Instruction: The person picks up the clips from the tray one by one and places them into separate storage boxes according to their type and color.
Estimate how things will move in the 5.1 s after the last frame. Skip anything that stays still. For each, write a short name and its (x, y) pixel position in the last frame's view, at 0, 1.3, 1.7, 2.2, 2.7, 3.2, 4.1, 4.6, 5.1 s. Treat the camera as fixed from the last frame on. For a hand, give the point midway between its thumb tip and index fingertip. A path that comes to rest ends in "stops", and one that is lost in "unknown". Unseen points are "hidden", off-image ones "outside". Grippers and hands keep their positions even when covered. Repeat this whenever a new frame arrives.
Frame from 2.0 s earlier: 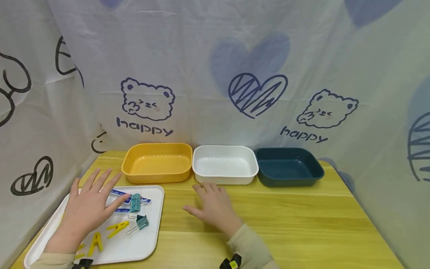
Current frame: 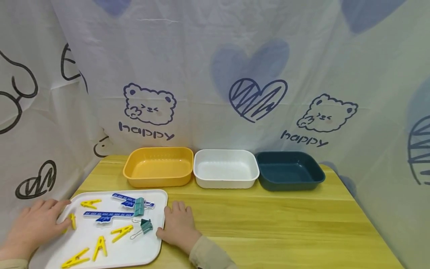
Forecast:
white plastic tray: (100, 228) (126, 232) (137, 235) (152, 233) (169, 233) (186, 231) (211, 228) (222, 226) (229, 225)
yellow clothespin: (71, 221) (92, 225) (103, 225) (119, 223) (135, 223) (150, 222) (175, 218) (186, 215) (193, 214)
yellow clothespin: (90, 204) (110, 207) (120, 207) (135, 206) (149, 206) (162, 205) (185, 202) (196, 200) (203, 199)
left hand: (77, 206) (87, 212) (98, 213) (113, 213) (127, 212) (142, 213) (163, 210) (174, 207) (180, 206)
right hand: (164, 217) (183, 221) (194, 223) (207, 223) (221, 224) (236, 226) (259, 225) (269, 224) (275, 223)

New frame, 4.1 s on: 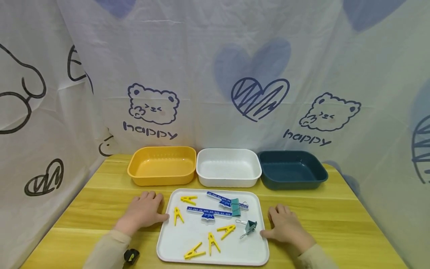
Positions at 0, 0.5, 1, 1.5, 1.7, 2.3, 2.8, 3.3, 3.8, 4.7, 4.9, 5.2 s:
white plastic tray: (213, 226) (225, 224) (232, 223) stops
yellow clothespin: (178, 215) (189, 213) (196, 212) stops
yellow clothespin: (188, 200) (199, 198) (205, 197) stops
left hand: (167, 208) (177, 205) (183, 204) (184, 199) (183, 195) (172, 178) (150, 157) (145, 150) (147, 156) unknown
right hand: (261, 223) (271, 222) (277, 221) (278, 218) (279, 212) (284, 198) (280, 186) (260, 177) (241, 181) (214, 201) (210, 205) (205, 210)

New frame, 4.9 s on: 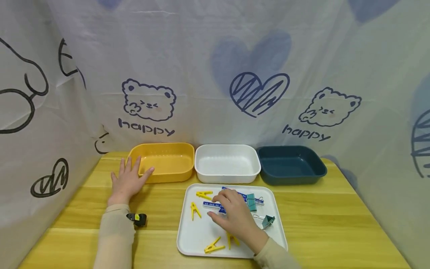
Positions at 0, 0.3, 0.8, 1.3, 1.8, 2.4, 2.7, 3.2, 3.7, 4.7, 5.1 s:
yellow clothespin: (195, 210) (195, 210) (195, 210) (195, 210) (195, 210) (195, 212) (196, 210) (195, 204) (192, 192) (179, 171) (177, 166)
right hand: (209, 204) (204, 209) (201, 212) (197, 211) (199, 212) (203, 208) (204, 204) (202, 197) (199, 187) (187, 168) (184, 164)

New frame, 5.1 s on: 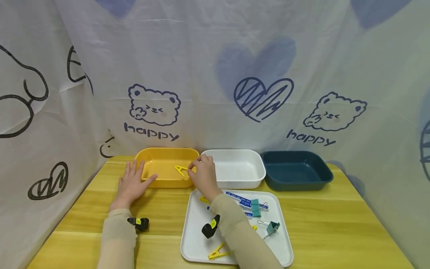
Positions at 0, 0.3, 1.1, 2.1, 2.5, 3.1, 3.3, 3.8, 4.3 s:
yellow clothespin: (181, 170) (178, 167) (170, 174) stops
right hand: (188, 168) (186, 166) (178, 172) (181, 171) (181, 170) (181, 172) (180, 172) (182, 171) (186, 170)

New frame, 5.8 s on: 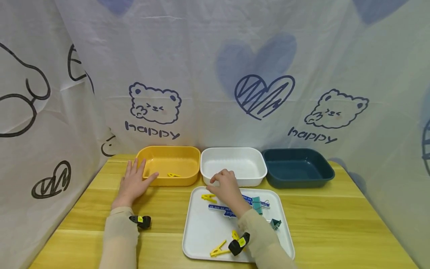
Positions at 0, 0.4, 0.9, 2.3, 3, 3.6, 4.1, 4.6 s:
yellow clothespin: (209, 197) (209, 197) (209, 197) (207, 194) (199, 183) (195, 175) (191, 171) (188, 165)
right hand: (207, 183) (209, 187) (212, 194) (211, 193) (204, 183) (200, 176) (195, 172) (191, 167)

